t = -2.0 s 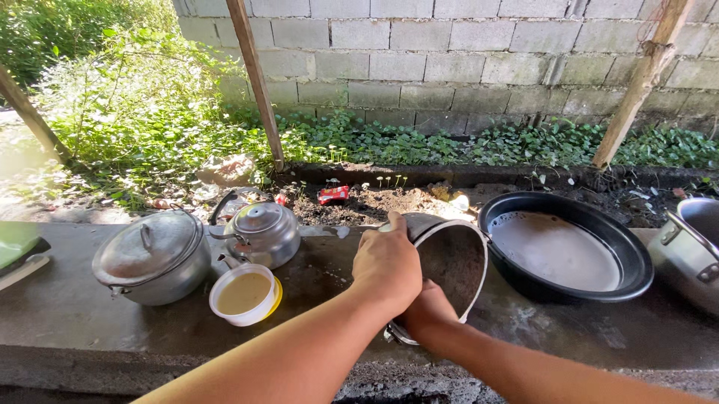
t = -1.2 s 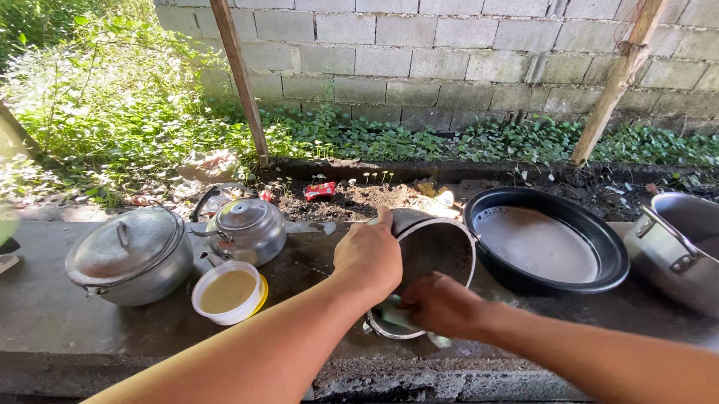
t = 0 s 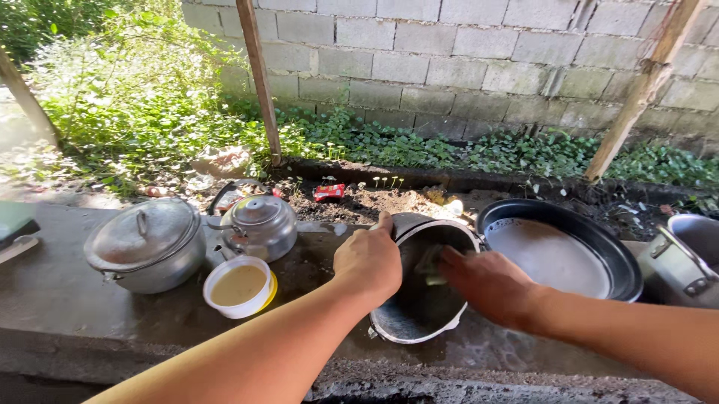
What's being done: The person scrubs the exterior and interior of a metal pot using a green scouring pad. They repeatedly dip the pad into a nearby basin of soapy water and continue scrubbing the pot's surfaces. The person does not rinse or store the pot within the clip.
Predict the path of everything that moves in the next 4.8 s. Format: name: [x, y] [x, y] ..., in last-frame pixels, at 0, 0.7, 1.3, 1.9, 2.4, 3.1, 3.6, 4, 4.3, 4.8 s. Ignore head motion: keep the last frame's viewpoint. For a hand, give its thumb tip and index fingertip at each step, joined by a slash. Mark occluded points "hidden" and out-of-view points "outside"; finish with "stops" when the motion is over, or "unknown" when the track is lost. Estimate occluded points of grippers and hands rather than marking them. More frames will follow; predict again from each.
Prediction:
small metal pot: [420, 277] [428, 283] [430, 270] [426, 279] [425, 279] [430, 275] [433, 274] [436, 276] [432, 272] [439, 269]
green scouring pad: [433, 267] [425, 260] [414, 309] [421, 278] [425, 255] [434, 295] [442, 267] [427, 298] [414, 326] [414, 330]
left hand: [380, 265]/[382, 211] [402, 271]/[393, 212] [387, 289]/[351, 242] [383, 288]/[347, 241] [389, 293]/[355, 238] [389, 285]/[360, 234] [391, 273]/[365, 229] [405, 272]/[388, 216] [397, 269]/[384, 207] [414, 257]/[404, 198]
right hand: [464, 295]/[439, 281] [453, 271]/[431, 251] [401, 306]/[401, 300] [412, 308]/[403, 298] [445, 261]/[433, 248] [454, 311]/[436, 297] [480, 289]/[470, 275] [438, 301]/[427, 287] [429, 326]/[419, 324] [408, 316]/[403, 305]

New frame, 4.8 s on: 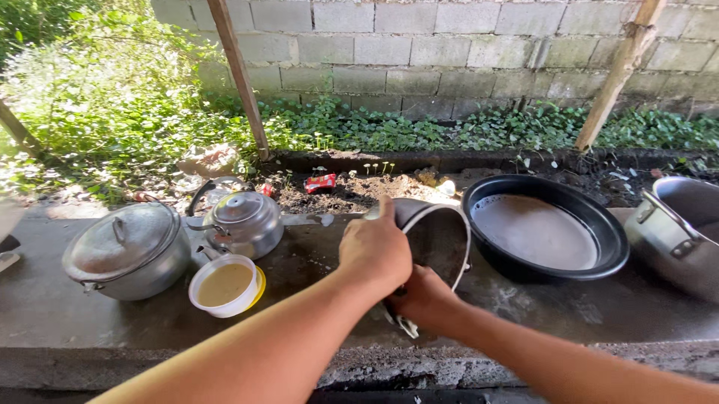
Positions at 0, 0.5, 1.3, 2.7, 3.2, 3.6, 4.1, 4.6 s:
green scouring pad: [404, 320] [418, 301] [439, 271] [471, 241] [438, 241] [385, 302] [406, 287] [426, 272]
left hand: [396, 248]/[383, 188] [392, 266]/[378, 199] [378, 262]/[366, 199] [385, 269]/[380, 204] [380, 271]/[385, 204] [373, 271]/[376, 198] [390, 260]/[392, 193] [370, 268]/[373, 201]
right hand: [398, 306]/[393, 296] [403, 306]/[402, 303] [451, 283]/[437, 274] [459, 229]/[460, 227] [430, 221]/[428, 214] [378, 282]/[371, 287] [381, 281]/[380, 271] [462, 287]/[444, 267]

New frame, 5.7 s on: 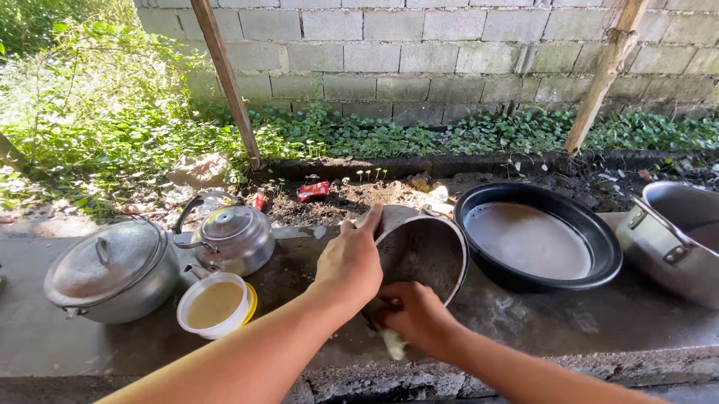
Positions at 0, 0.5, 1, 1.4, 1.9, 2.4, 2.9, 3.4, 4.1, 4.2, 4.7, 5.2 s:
small metal pot: [412, 265] [419, 262] [421, 272] [409, 266] [407, 266] [413, 265] [401, 265] [370, 258] [397, 283] [397, 283] [398, 272] [391, 267]
green scouring pad: [390, 331] [390, 319] [428, 290] [403, 289] [382, 304] [409, 289] [410, 285] [412, 255] [399, 246] [397, 251] [336, 252] [372, 242]
left hand: [362, 257]/[374, 200] [395, 244]/[397, 196] [397, 247]/[402, 197] [375, 248]/[382, 197] [386, 239]/[390, 193] [392, 232]/[398, 195] [371, 244]/[376, 196] [339, 266]/[333, 253] [417, 251]/[393, 222] [405, 255]/[380, 226] [345, 248]/[339, 238] [361, 260]/[369, 230]
right hand: [383, 315]/[382, 302] [383, 306]/[381, 295] [466, 298]/[442, 276] [406, 272]/[390, 280] [365, 297]/[364, 284] [431, 295]/[421, 283] [436, 298]/[410, 277] [416, 260]/[412, 257] [417, 225]/[409, 239] [434, 233]/[439, 235] [441, 229]/[452, 231] [373, 200]/[365, 200]

